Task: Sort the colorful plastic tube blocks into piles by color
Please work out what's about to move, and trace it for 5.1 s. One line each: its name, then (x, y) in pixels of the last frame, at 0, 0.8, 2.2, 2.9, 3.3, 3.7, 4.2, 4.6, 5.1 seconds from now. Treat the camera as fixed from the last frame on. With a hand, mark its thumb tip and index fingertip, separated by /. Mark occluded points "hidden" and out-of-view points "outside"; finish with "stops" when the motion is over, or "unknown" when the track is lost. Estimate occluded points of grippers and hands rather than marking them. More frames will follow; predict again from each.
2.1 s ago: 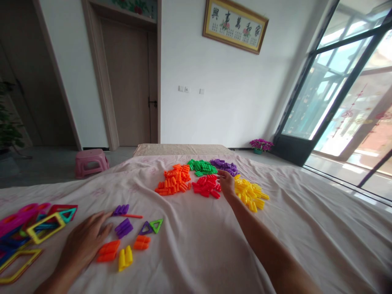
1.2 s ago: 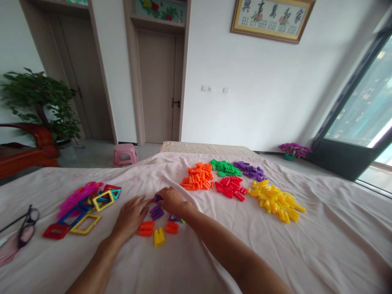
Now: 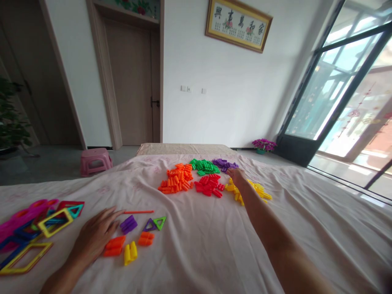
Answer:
short orange tube block: (146, 239) (146, 239) (146, 239) (146, 239) (146, 239) (146, 239) (146, 239) (142, 238) (163, 205)
purple triangle tile: (150, 225) (150, 225) (150, 225) (150, 225) (154, 226) (130, 232) stops
green and purple triangle tile: (159, 222) (159, 222) (159, 222) (161, 220) (165, 218) (166, 215) (157, 221) (155, 222) (153, 223)
right hand: (230, 168)/(232, 166) (148, 218)/(141, 215) (214, 176)/(213, 172) (157, 229)/(157, 219) (167, 224)/(159, 220) (165, 219)/(157, 216) (160, 226)/(148, 217) (142, 244)/(142, 234) (161, 210)/(162, 207)

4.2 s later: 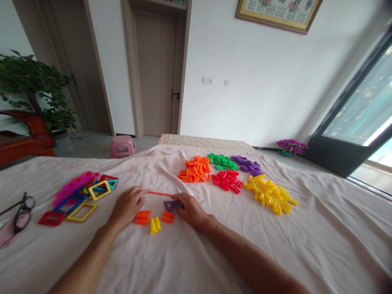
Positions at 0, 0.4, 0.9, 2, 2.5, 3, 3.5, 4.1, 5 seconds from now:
short orange tube block: (168, 217) (165, 216) (183, 192) hidden hidden hidden hidden hidden hidden
orange tube block: (143, 217) (143, 217) (143, 217) (143, 217) (160, 196) hidden hidden hidden hidden
yellow tube block: (155, 225) (155, 225) (155, 225) (155, 225) (155, 225) (155, 225) (159, 223) (194, 186) hidden
right hand: (180, 209)/(170, 199) (165, 221)/(165, 212) (182, 195)/(183, 193) (149, 218)/(150, 211) (160, 201)/(161, 192) (191, 173)/(191, 167) (160, 225)/(154, 214) (193, 188)/(191, 185) (173, 214)/(171, 196)

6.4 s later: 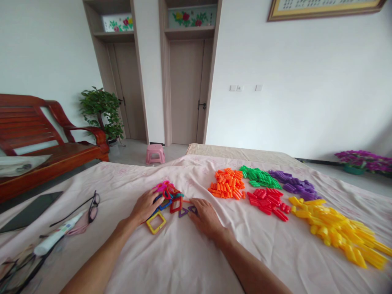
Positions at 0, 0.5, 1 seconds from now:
cluster of colorful magnetic tiles: (164, 207) (175, 207) (183, 209)
pink plastic palette: (161, 188) (172, 191) (180, 191)
left hand: (163, 197)/(164, 194) (172, 204)/(171, 197) (178, 203)/(178, 197)
right hand: (190, 214)/(188, 202) (193, 213)/(188, 199) (196, 208)/(193, 197)

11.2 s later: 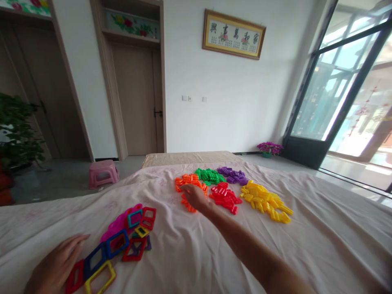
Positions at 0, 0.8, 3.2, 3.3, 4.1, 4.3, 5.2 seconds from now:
cluster of colorful magnetic tiles: (116, 246) (116, 246) (116, 246) (116, 246) (116, 246) (116, 246) (105, 260)
small red square tile: (147, 223) (147, 223) (147, 223) (147, 223) (147, 223) (147, 223) (134, 241)
right hand: (186, 193)/(179, 190) (199, 177)/(196, 174) (210, 188)/(211, 183) (209, 191)/(212, 187) (212, 193)/(211, 191) (190, 198)/(185, 197) (144, 240)/(132, 238)

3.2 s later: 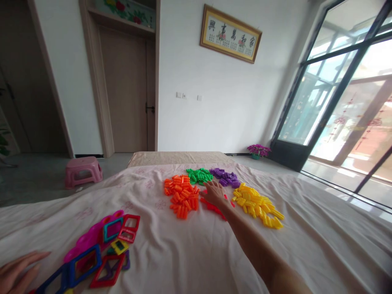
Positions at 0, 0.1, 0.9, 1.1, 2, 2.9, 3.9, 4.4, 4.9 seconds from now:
cluster of colorful magnetic tiles: (95, 260) (95, 260) (95, 260) (95, 260) (71, 284) (67, 276) (67, 273) (74, 265) (81, 257)
small red square tile: (127, 235) (127, 235) (127, 235) (127, 235) (108, 260) (117, 243) (134, 233) (140, 228) (139, 231)
right hand: (201, 192)/(203, 186) (201, 195)/(203, 190) (204, 196)/(203, 194) (179, 204)/(174, 202) (121, 258)/(106, 256) (118, 252)/(120, 247) (138, 240)/(130, 234) (146, 235)/(139, 233) (93, 284)/(110, 232)

